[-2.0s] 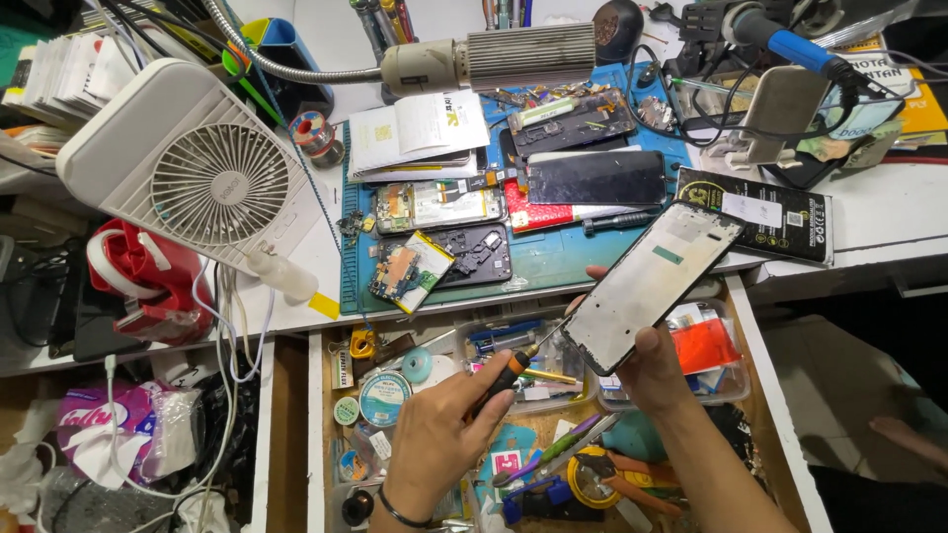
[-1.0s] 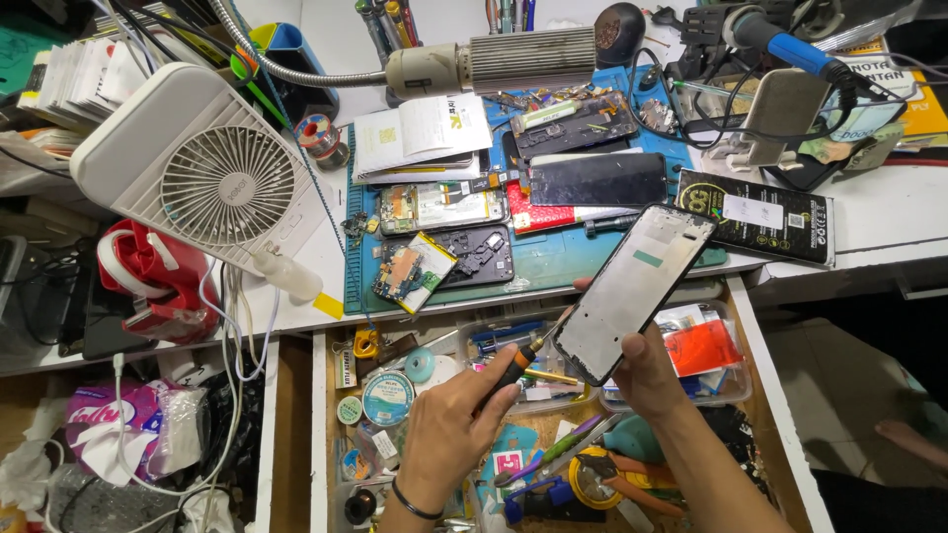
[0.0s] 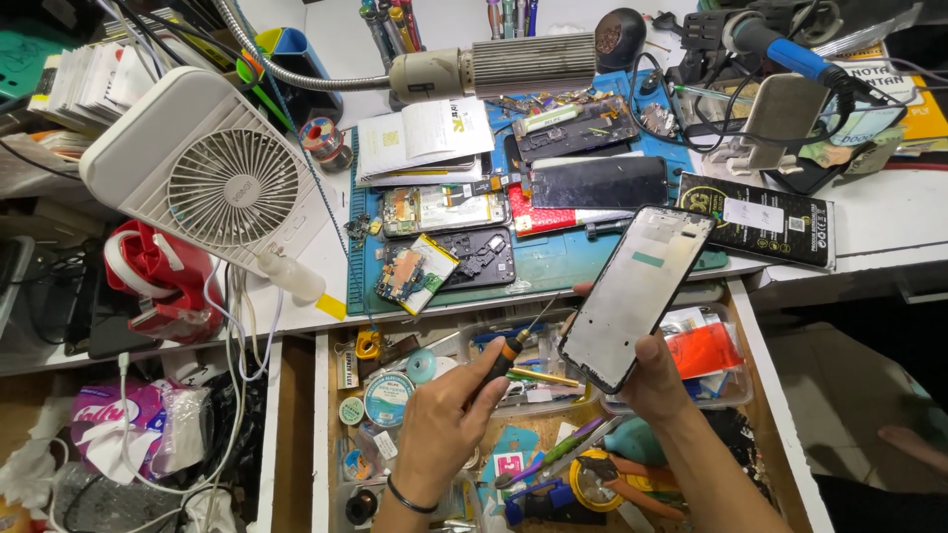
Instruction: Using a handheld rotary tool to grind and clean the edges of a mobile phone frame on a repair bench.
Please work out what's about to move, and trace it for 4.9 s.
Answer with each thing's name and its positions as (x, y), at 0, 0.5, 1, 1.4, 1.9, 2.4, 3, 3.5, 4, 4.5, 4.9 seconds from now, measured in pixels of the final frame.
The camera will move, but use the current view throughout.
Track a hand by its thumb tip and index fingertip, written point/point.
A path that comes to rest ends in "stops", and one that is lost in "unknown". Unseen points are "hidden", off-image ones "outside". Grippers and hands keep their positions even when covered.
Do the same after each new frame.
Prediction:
smartphone frame with silver plate: (635, 299) (615, 306) (612, 309) (616, 306) (626, 303) (606, 270) (652, 286) (650, 293) (639, 301) (618, 320) (604, 329)
orange and black rotary tool: (493, 375) (503, 378) (498, 375) (502, 379) (480, 372) (407, 375) (418, 373) (516, 391) (509, 384) (502, 378) (496, 375)
left hand: (502, 386)/(498, 338) (511, 389)/(510, 344) (508, 387)/(504, 341) (511, 390)/(509, 344) (482, 379)/(486, 334) (410, 392)/(393, 319) (437, 396)/(394, 320) (520, 404)/(524, 356) (515, 397)/(515, 350) (507, 391)/(506, 342) (502, 388)/(499, 338)
right hand: (645, 342)/(583, 286) (621, 351)/(563, 297) (622, 358)/(565, 298) (626, 354)/(561, 297) (629, 355)/(570, 294) (588, 337)/(607, 253) (656, 340)/(592, 277) (681, 335)/(599, 268) (672, 340)/(601, 270) (646, 364)/(576, 289) (632, 380)/(563, 301)

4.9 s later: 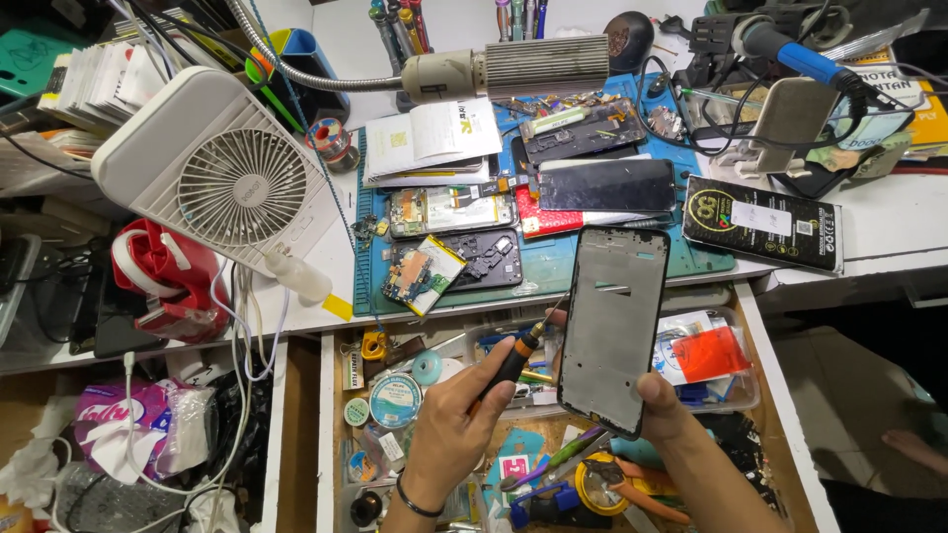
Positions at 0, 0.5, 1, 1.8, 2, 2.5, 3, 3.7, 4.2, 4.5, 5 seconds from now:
smartphone frame with silver plate: (613, 330) (587, 345) (601, 332) (562, 332) (559, 332) (530, 341) (554, 375) (673, 369) (664, 374) stops
orange and black rotary tool: (504, 376) (484, 372) (468, 357) (498, 384) (500, 386) (477, 384) (499, 402) (525, 429) (524, 426) (521, 424) (514, 422)
left hand: (510, 388)/(507, 338) (491, 380)/(487, 332) (474, 372)/(465, 323) (560, 418)/(523, 347) (561, 407)/(533, 354) (524, 395)/(504, 356) (533, 422)/(519, 357) (537, 408)/(561, 393) (534, 406)/(558, 392) (531, 398)/(555, 379) (523, 397)/(552, 376)
right hand: (643, 381)/(571, 302) (622, 396)/(533, 338) (654, 358)/(556, 321) (543, 398)/(533, 325) (538, 397)/(533, 327) (557, 361)/(579, 323) (547, 375)/(547, 346) (594, 362)/(673, 299) (592, 364)/(666, 305) (591, 364)/(684, 321) (588, 370)/(668, 311)

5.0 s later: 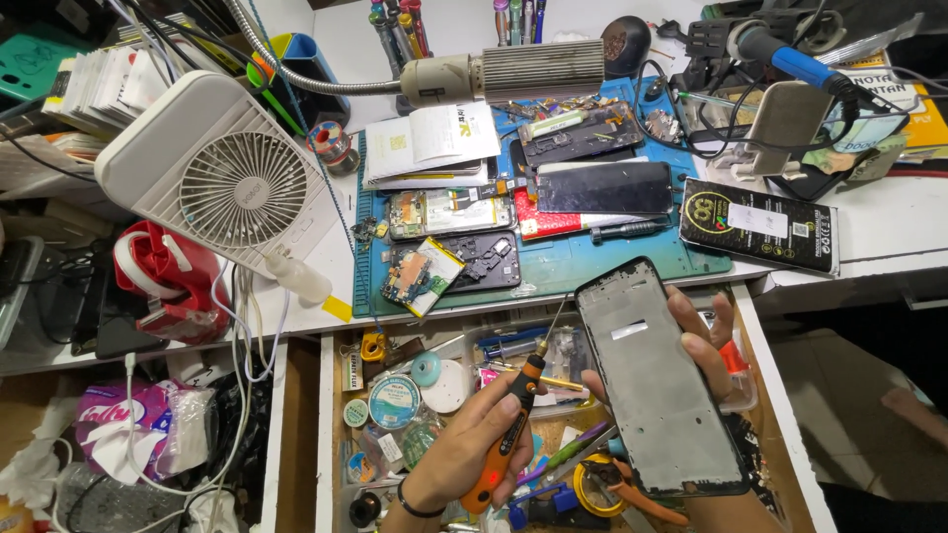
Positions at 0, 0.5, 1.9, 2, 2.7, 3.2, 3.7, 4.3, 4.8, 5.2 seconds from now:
smartphone frame with silver plate: (658, 379) (658, 384) (646, 376) (626, 375) (543, 351) (610, 352) (634, 345) stops
orange and black rotary tool: (508, 422) (512, 426) (497, 414) (500, 411) (495, 400) (505, 402) (522, 411) stops
left hand: (517, 397)/(546, 376) (520, 402)/(549, 380) (521, 408)/(522, 392) (540, 420)/(531, 388) (556, 435)/(503, 371) (517, 397)/(519, 372) (537, 413)/(539, 366) stops
right hand: (581, 370)/(660, 311) (582, 381)/(662, 323) (575, 368)/(668, 354) (569, 363)/(647, 353) (586, 338)/(626, 260) (641, 336)/(577, 292) (652, 342)/(605, 285) (657, 340)/(611, 288) stops

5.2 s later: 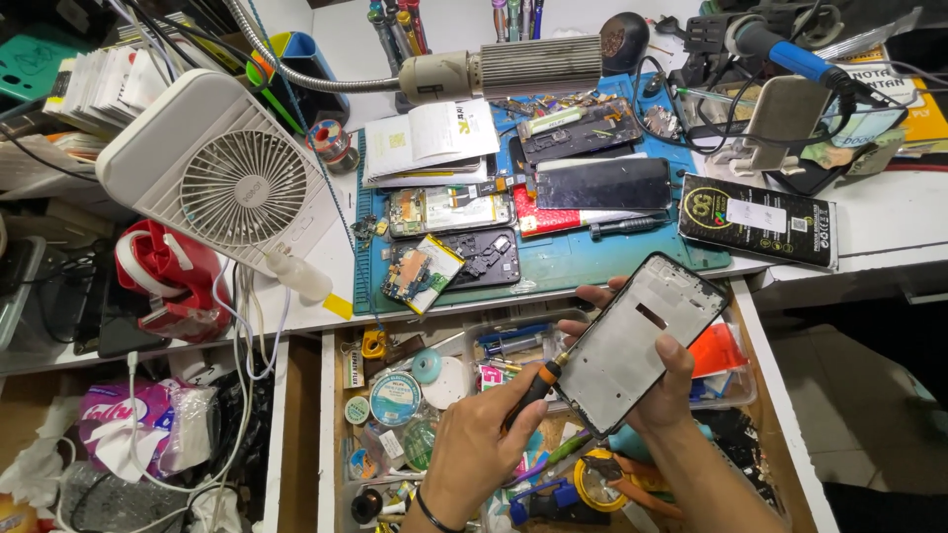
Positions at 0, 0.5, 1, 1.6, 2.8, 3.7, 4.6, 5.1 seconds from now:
smartphone frame with silver plate: (641, 342) (641, 339) (640, 341) (638, 344) (628, 349) (628, 349) (625, 348) (603, 332)
orange and black rotary tool: (526, 403) (525, 404) (525, 404) (523, 402) (520, 401) (519, 401) (520, 400) (503, 394)
left hand: (537, 403)/(541, 362) (540, 405)/(543, 364) (539, 404)/(543, 363) (536, 404)/(542, 363) (534, 402)/(538, 360) (532, 401)/(536, 360) (532, 401)/(536, 361) (520, 394)/(515, 352)
right hand: (660, 339)/(614, 286) (660, 330)/(613, 282) (660, 335)/(612, 285) (655, 338)/(608, 289) (648, 331)/(597, 291) (649, 336)/(599, 293) (647, 336)/(597, 297) (615, 319)/(576, 284)

